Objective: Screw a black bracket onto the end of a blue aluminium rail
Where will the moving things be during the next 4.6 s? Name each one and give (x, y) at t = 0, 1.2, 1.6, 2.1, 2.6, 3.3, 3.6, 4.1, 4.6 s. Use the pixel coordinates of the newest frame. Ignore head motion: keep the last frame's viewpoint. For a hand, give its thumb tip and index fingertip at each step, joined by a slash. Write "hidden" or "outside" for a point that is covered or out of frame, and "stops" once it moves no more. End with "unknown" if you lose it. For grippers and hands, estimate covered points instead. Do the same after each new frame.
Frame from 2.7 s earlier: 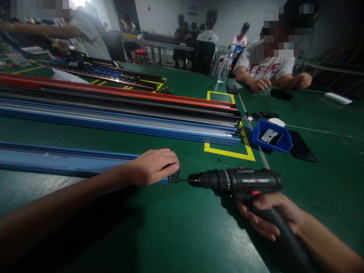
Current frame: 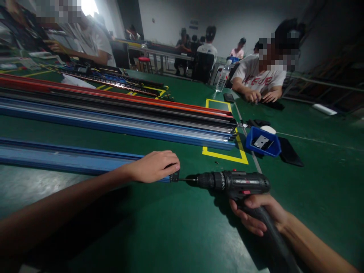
left hand: (180, 167)/(177, 172) (180, 167)/(176, 171) (180, 167)/(176, 171) (179, 167)/(178, 169) (171, 183)/(180, 168) stops

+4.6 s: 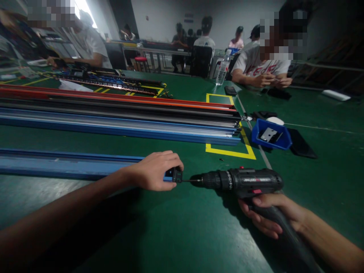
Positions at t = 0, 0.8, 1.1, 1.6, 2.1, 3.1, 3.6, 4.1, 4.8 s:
right hand: (256, 202)/(246, 210) (254, 202)/(248, 210) (254, 201)/(246, 210) (254, 201)/(245, 209) (255, 200)/(245, 209) (254, 199)/(245, 208) (253, 196)/(243, 207) stops

